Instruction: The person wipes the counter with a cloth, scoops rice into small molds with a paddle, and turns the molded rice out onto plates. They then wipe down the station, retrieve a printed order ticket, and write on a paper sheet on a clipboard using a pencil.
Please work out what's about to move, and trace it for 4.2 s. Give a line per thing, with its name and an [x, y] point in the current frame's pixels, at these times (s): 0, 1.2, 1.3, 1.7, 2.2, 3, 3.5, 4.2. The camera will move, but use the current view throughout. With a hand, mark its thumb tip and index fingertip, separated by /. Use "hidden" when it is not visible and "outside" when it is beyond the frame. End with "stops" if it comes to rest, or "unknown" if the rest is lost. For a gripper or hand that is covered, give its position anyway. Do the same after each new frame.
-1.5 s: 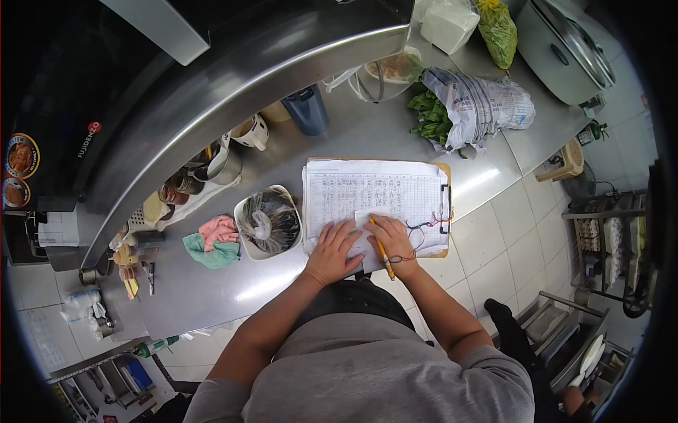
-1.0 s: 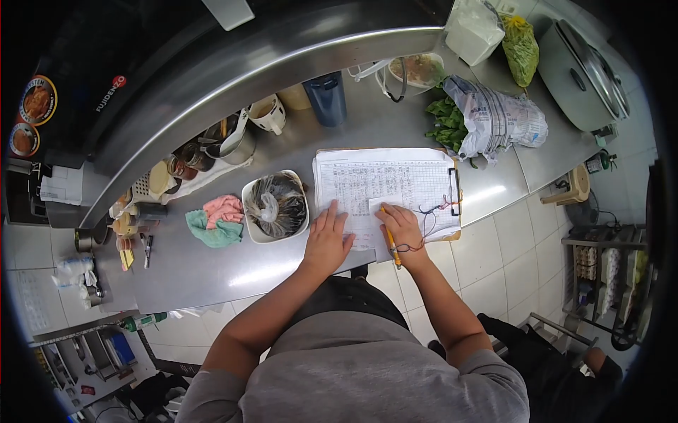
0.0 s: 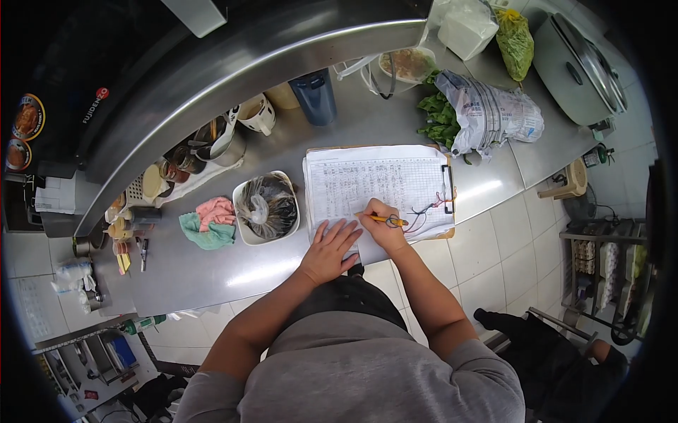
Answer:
yellow pencil on a string: [386, 220] [386, 220] [386, 219] [388, 219] [393, 216] [352, 227] [395, 227] [391, 228]
right hand: [360, 215]/[369, 216] [365, 214]/[372, 215] [366, 213]/[373, 215] [368, 213]/[374, 215] [371, 210]/[378, 213] [335, 227]/[346, 208] [384, 221]/[395, 206] [363, 215]/[364, 204]

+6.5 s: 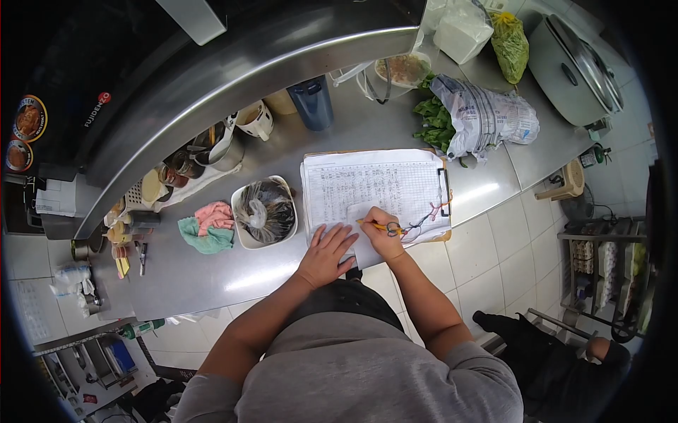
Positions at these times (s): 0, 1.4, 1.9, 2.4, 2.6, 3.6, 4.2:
yellow pencil on a string: [381, 227] [381, 229] [384, 227] [385, 230] [380, 231] [354, 236] [375, 231]

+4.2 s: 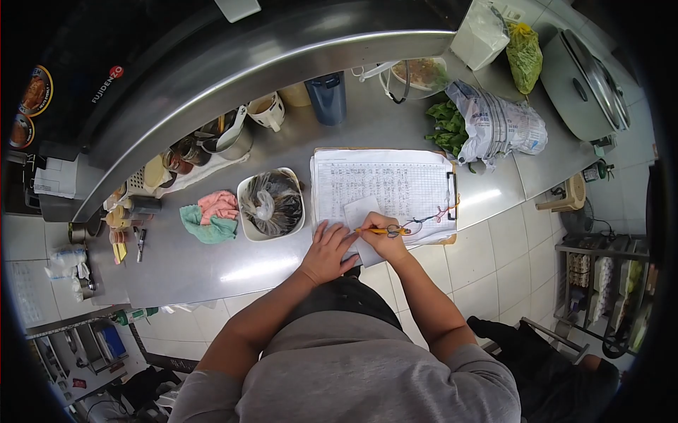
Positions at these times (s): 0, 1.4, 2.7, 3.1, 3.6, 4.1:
yellow pencil on a string: [382, 231] [384, 232] [390, 229] [395, 224] [382, 236] [374, 236]
right hand: [361, 229]/[367, 229] [365, 229]/[371, 230] [371, 227]/[377, 229] [372, 224]/[377, 224] [380, 230]/[374, 215] [371, 235]/[365, 217]

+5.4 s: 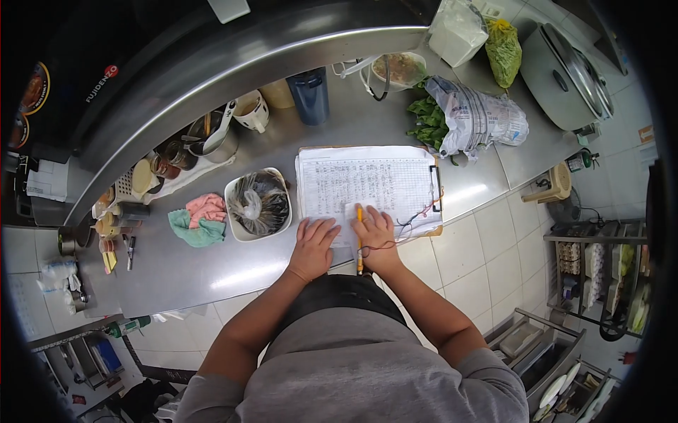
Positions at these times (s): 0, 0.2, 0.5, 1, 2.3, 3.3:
yellow pencil on a string: [359, 241] [339, 239] [329, 238] [378, 235] [372, 220] [376, 217]
small white paper order ticket: [355, 234] [334, 234] [326, 232] [374, 230] [355, 219] [355, 219]
left hand: [328, 249]/[337, 229] [322, 250]/[329, 232] [321, 252]/[324, 234] [323, 252]/[327, 236] [343, 260]/[346, 234] [343, 259]/[346, 234]
right hand: [363, 238]/[355, 221] [345, 238]/[334, 219] [333, 239]/[326, 221] [379, 235]/[375, 219] [352, 222]/[357, 222] [355, 220]/[361, 221]

